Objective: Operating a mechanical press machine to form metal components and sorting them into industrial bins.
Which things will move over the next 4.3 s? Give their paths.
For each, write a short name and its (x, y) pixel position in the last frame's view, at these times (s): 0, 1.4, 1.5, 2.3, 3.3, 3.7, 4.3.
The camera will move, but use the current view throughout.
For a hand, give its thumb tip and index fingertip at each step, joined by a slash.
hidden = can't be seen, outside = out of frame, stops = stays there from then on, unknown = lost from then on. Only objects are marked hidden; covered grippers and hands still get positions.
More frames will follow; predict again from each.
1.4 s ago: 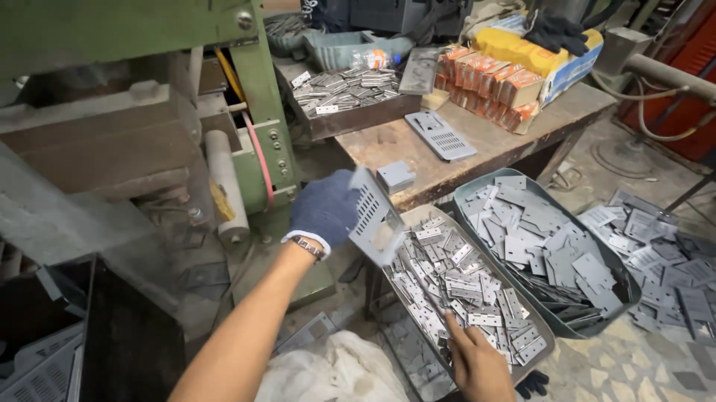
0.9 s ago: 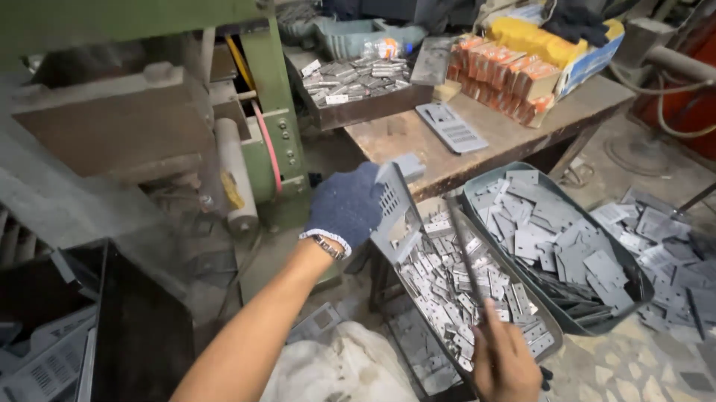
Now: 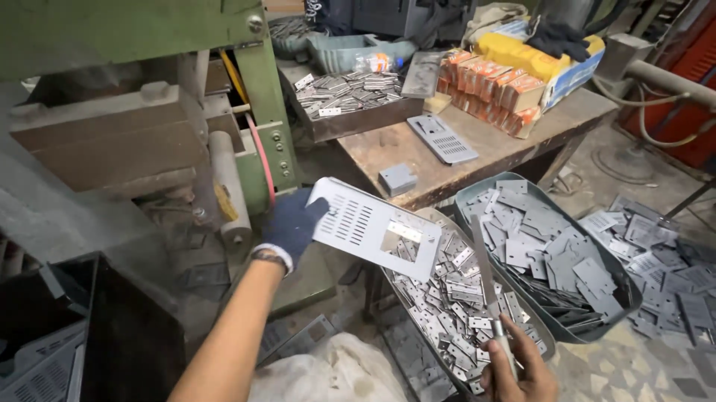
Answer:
gray vented metal panel: (375, 229) (375, 220) (375, 219) (373, 218) (369, 216) (396, 214) (397, 241)
long metal file: (490, 293) (481, 310) (460, 287) (500, 277) (474, 291) (465, 289) (454, 285)
left hand: (326, 202)/(321, 192) (314, 218)/(318, 209) (314, 216)/(318, 209) (312, 214)/(318, 208) (309, 207)/(315, 201) (340, 210)/(341, 204) (365, 221)/(367, 218)
right hand: (491, 345)/(502, 318) (470, 329)/(488, 297) (467, 329)/(486, 296) (463, 335)/(478, 303) (494, 330)/(492, 305) (401, 275)/(405, 235) (424, 193)/(411, 186)

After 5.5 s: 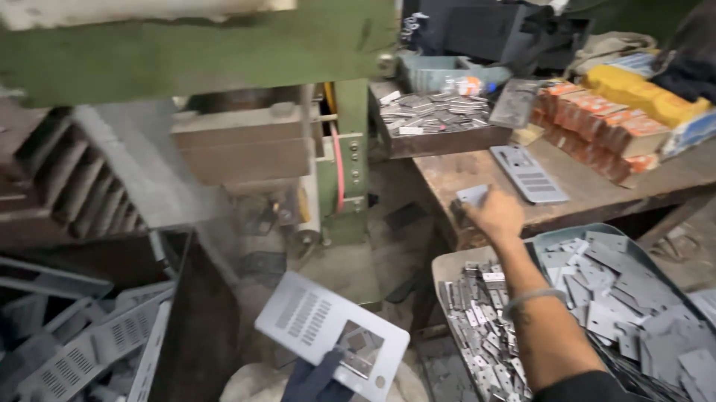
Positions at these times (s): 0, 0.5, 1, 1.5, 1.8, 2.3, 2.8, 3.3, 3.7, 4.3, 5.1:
gray vented metal panel: hidden (342, 303) (351, 302) (348, 274) (347, 266) (341, 266) (334, 266) (328, 263) (328, 262) (325, 261) (329, 266)
small gray cover plate: (472, 195) (355, 330) (358, 331) (346, 302) (344, 300) (336, 299) (330, 297) stops
right hand: (458, 207)/(486, 199) (367, 358)/(354, 292) (379, 294)/(377, 281) (365, 284)/(370, 268) (364, 279)/(372, 265) (356, 279)/(366, 270) (351, 277)/(360, 266) (347, 273)/(355, 263) (347, 269)/(353, 260) (343, 269)/(351, 259) (349, 272)/(356, 261)

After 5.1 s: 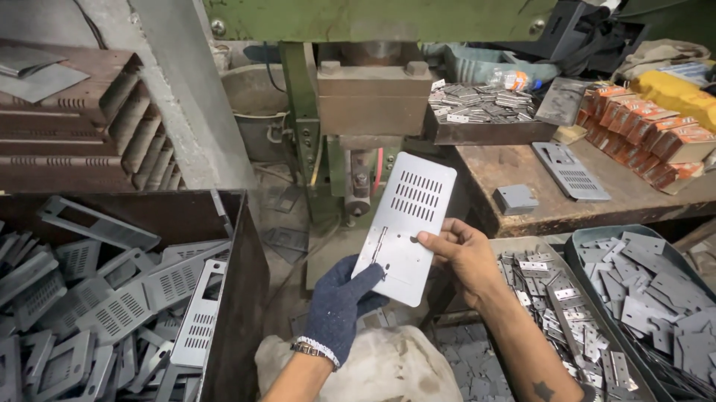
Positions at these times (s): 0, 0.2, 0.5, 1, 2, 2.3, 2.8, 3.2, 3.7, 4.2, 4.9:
gray vented metal panel: (405, 229) (404, 229) (401, 228) (397, 227) (406, 190) (400, 181) (376, 169) (376, 176) (376, 162) (377, 170) (377, 170)
small gray cover plate: (401, 256) (400, 256) (397, 255) (394, 254) (409, 207) (403, 197) (378, 185) (382, 188) (382, 181) stops
left hand: (375, 268)/(379, 261) (375, 268)/(378, 260) (372, 268)/(376, 259) (368, 265)/(373, 258) (385, 218)/(384, 212) (380, 211)/(379, 203) (358, 198)/(358, 193) (363, 202)/(357, 195) (372, 219)/(349, 184) (372, 214)/(346, 179) (372, 205)/(344, 172)
right hand: (423, 237)/(426, 228) (422, 236)/(425, 228) (420, 235)/(423, 228) (416, 232)/(418, 225) (429, 186)/(430, 182) (420, 172)/(421, 171) (392, 160)/(399, 165) (395, 164)/(398, 164) (394, 158)/(396, 160) (406, 158)/(402, 156) (405, 148)/(403, 148)

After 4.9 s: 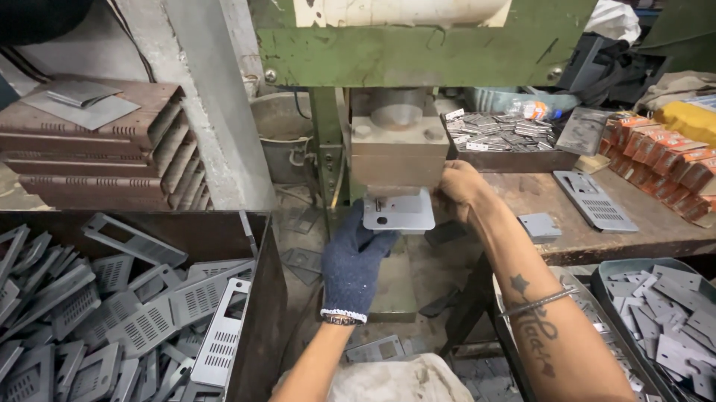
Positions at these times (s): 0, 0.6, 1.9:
gray vented metal panel: (397, 199) (398, 189) (451, 235)
small gray cover plate: (404, 205) (405, 198) (438, 262)
left hand: (392, 235)/(366, 202) (388, 234)/(368, 202) (391, 296)/(389, 257)
right hand: (424, 177)/(422, 177) (422, 171)/(418, 174) (473, 248)/(472, 241)

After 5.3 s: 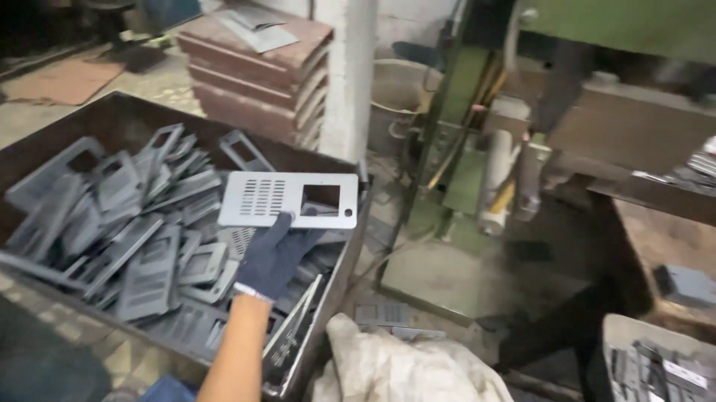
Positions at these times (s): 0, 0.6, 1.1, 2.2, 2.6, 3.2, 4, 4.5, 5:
gray vented metal panel: (289, 200) (467, 274) (482, 279) (483, 254) (483, 250) (486, 243) (505, 199) (512, 180) (504, 182)
small steel hinge: hidden (529, 298) (502, 319) (518, 291) (521, 290) (526, 278) (536, 221) (544, 199) (544, 210)
left hand: (287, 214)/(296, 194) (469, 314)/(475, 297) (479, 327)/(473, 309) (474, 281)/(480, 268) (477, 286)/(479, 269) (479, 274)/(483, 261) (489, 209)/(486, 201) (505, 183)/(502, 178) (500, 197)/(506, 192)
right hand: (652, 385)/(644, 371) (541, 316)/(543, 296) (517, 334)/(508, 316) (555, 324)/(541, 314) (563, 320)/(548, 310) (574, 305)/(554, 300) (583, 246)/(576, 251) (586, 218)/(582, 228) (582, 219)/(578, 228)

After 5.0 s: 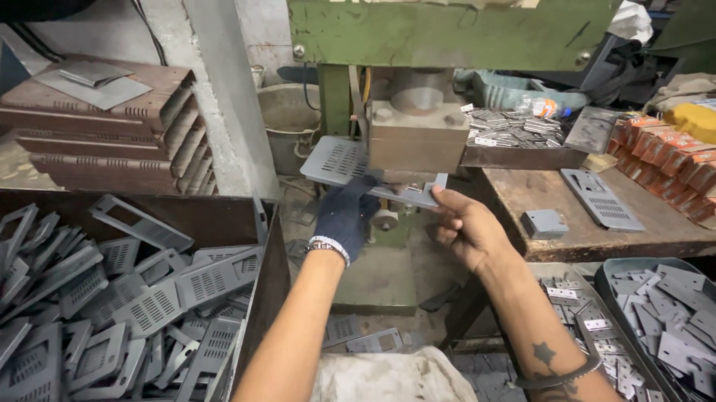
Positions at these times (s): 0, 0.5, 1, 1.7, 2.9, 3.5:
gray vented metal panel: (369, 174) (382, 176) (387, 177) (389, 175) (373, 167) (365, 167)
left hand: (371, 189)/(376, 182) (345, 177)/(350, 176) (353, 176)/(352, 169) (354, 174)/(353, 168) (340, 165)/(344, 166) (336, 160)/(340, 161)
right hand: (439, 188)/(438, 197) (448, 195)/(447, 201) (455, 199)/(455, 204) (455, 198)/(453, 201) (437, 196)/(436, 199) (431, 196)/(428, 196)

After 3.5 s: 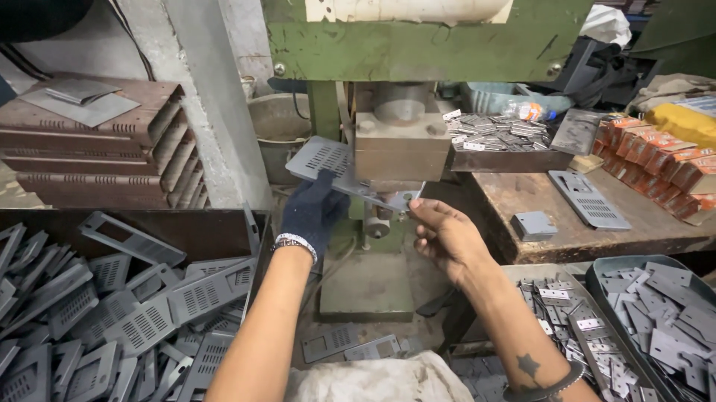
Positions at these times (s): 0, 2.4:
gray vented metal panel: (354, 179) (412, 297)
small gray cover plate: (535, 222) (443, 231)
left hand: (325, 173)/(329, 173) (378, 357)/(386, 337)
right hand: (418, 205)/(415, 205) (445, 261)/(461, 225)

